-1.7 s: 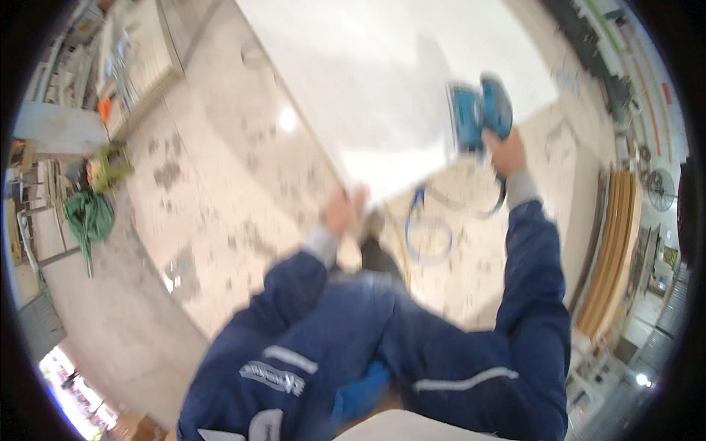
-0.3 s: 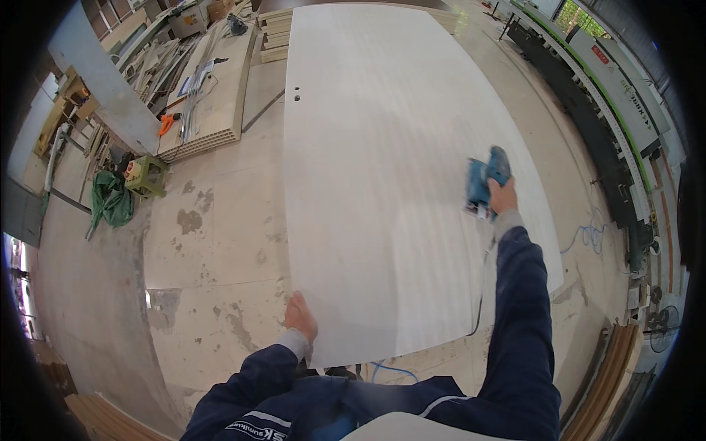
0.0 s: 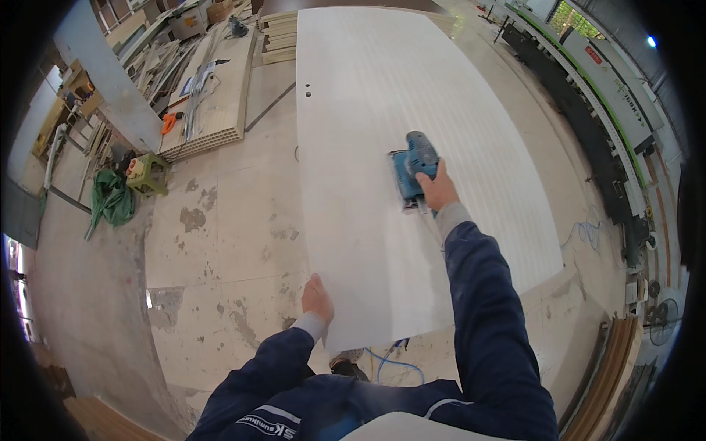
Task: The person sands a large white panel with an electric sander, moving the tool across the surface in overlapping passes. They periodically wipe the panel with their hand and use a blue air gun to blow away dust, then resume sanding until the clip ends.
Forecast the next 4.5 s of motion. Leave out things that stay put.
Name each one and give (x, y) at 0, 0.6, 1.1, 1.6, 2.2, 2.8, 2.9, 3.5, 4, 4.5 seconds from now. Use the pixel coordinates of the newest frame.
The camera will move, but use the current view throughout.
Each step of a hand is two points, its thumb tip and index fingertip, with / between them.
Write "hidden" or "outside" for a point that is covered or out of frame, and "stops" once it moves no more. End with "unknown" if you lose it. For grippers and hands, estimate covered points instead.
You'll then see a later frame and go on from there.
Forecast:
teal electric sander: (414, 169) (370, 311) (328, 216) (391, 280) (334, 228) (321, 216) (325, 253) (363, 312) (331, 277) (365, 304)
left hand: (315, 275)/(321, 283) (319, 330)/(327, 328) (280, 214)/(285, 204) (304, 269)/(334, 247) (303, 183)/(324, 168) (355, 199)/(356, 203) (363, 238)/(363, 241) (415, 318)/(412, 315) (353, 247)/(349, 252) (396, 289)/(391, 293)
right hand: (421, 176)/(444, 161) (362, 332)/(399, 326) (324, 236)/(359, 218) (378, 297)/(414, 296) (306, 241)/(348, 257) (295, 230)/(333, 224) (295, 265)/(336, 263) (332, 317)/(365, 325) (299, 304)/(330, 292) (324, 325)/(354, 322)

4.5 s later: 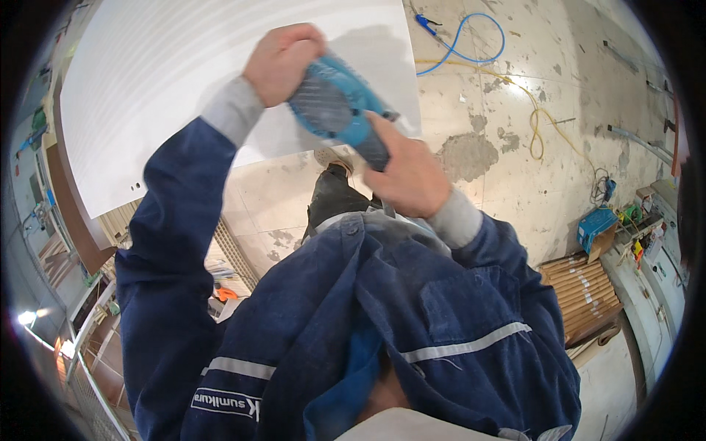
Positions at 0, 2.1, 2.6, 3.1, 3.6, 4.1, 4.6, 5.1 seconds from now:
teal electric sander: (334, 103) (388, 106) (213, 94) (172, 156) (415, 134) (337, 135) (170, 186) (142, 171)
left hand: (308, 53)/(318, 60) (388, 43)/(394, 50) (193, 58)/(204, 55) (142, 141)/(150, 142) (398, 67)/(400, 74) (291, 79)/(306, 80) (145, 168)/(151, 163) (125, 159)/(129, 152)
right hand: (367, 171)/(369, 117) (406, 167)/(414, 128) (230, 131)/(233, 90) (186, 185)/(182, 160) (433, 190)/(437, 145) (376, 180)/(376, 144) (184, 204)/(178, 178) (145, 186)/(116, 174)

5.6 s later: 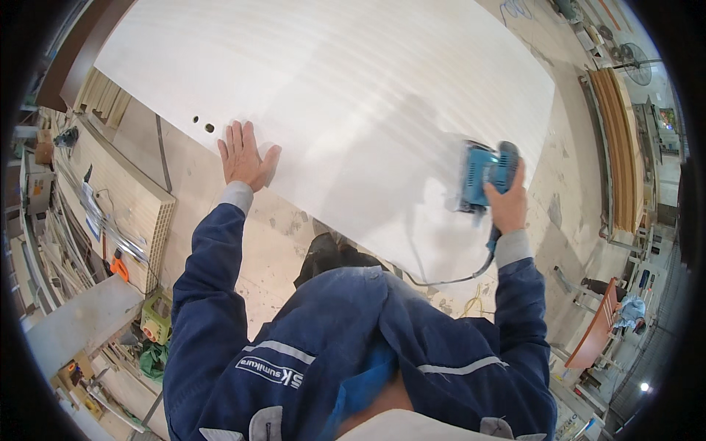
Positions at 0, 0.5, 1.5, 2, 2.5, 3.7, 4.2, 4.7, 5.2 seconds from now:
teal electric sander: (489, 176) (458, 56) (359, 166) (253, 93) (238, 147) (232, 167) (366, 242) (194, 154) (293, 200)
left hand: (277, 149)/(249, 123) (277, 153)/(247, 125) (232, 170)/(221, 139) (270, 217)/(276, 185) (216, 157)/(205, 133) (224, 108)/(233, 117) (413, 250)/(401, 242) (171, 96)/(189, 98) (288, 145)/(291, 144)
right hand: (489, 184)/(521, 158) (452, 48)/(481, 28) (356, 182)/(395, 135) (251, 95)/(267, 46) (260, 168)/(247, 117) (238, 176)/(225, 133) (400, 284)/(407, 249) (190, 159)/(182, 117) (298, 215)/(289, 162)

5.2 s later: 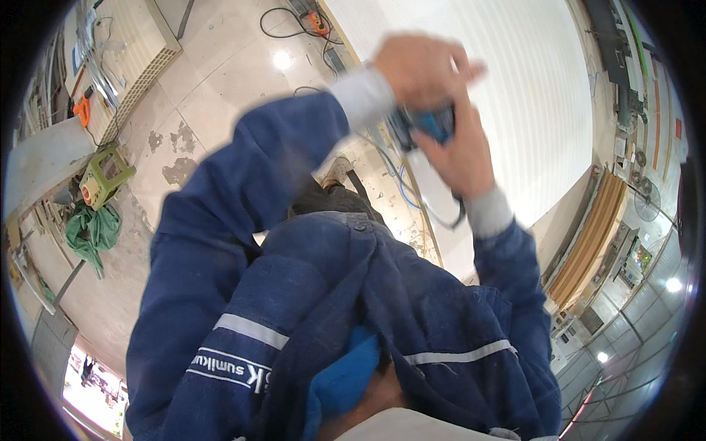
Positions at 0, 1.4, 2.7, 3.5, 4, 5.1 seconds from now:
teal electric sander: (425, 119) outside (501, 210) outside outside outside
left hand: (476, 75)/(453, 69) outside (544, 210)/(532, 200) unknown
right hand: (420, 136)/(449, 84) outside (486, 232)/(489, 223) outside outside outside

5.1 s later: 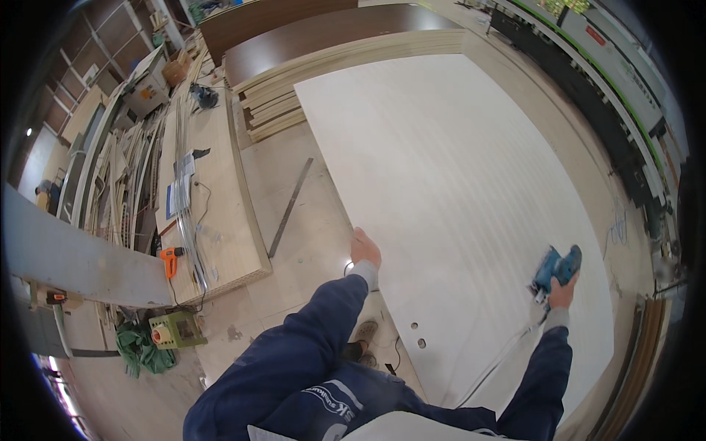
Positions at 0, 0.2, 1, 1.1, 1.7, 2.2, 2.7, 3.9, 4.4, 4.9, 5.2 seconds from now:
teal electric sander: (556, 271) (508, 204) (393, 255) (379, 245) (284, 140) (340, 292) (407, 338) hidden hidden hidden hidden
left hand: (356, 228)/(363, 239) (355, 227)/(362, 240) (341, 269)/(345, 265) (301, 281)/(302, 277) (260, 274)/(263, 278) (274, 311)/(266, 315) (325, 370)/(305, 356) (305, 381)/(296, 365) outside (529, 422)/(546, 403) (535, 419)/(550, 401)
right hand: (555, 279)/(578, 270) (512, 204)/(532, 194) (387, 276)/(416, 250) (369, 265)/(398, 239) (291, 141)/(303, 118) (339, 296)/(358, 284) (408, 336)/(411, 341) outside outside outside outside

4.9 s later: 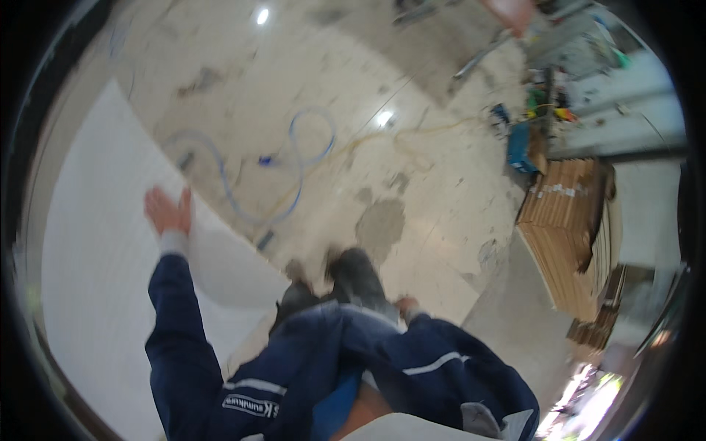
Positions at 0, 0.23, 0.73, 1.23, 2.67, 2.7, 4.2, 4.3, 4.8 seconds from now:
blue air blow gun: (266, 161) (266, 161) (266, 161) (268, 179) (253, 185) (267, 208) (164, 178) (142, 171) (163, 203)
left hand: (187, 193)/(153, 188) (177, 189)/(143, 192) (156, 231)/(140, 226) (162, 246)/(177, 251) (261, 297)/(241, 323) (258, 303)/(240, 329) (173, 273)/(168, 307) (170, 296)/(171, 329) (165, 301)/(162, 340)
right hand: (391, 305)/(397, 310) (381, 231)/(387, 235) (294, 172)/(292, 160) (283, 184)/(276, 178) (295, 178)/(296, 189) (294, 186)/(292, 196) (159, 163)/(179, 155) (151, 160)/(171, 159) (168, 186)/(190, 191)

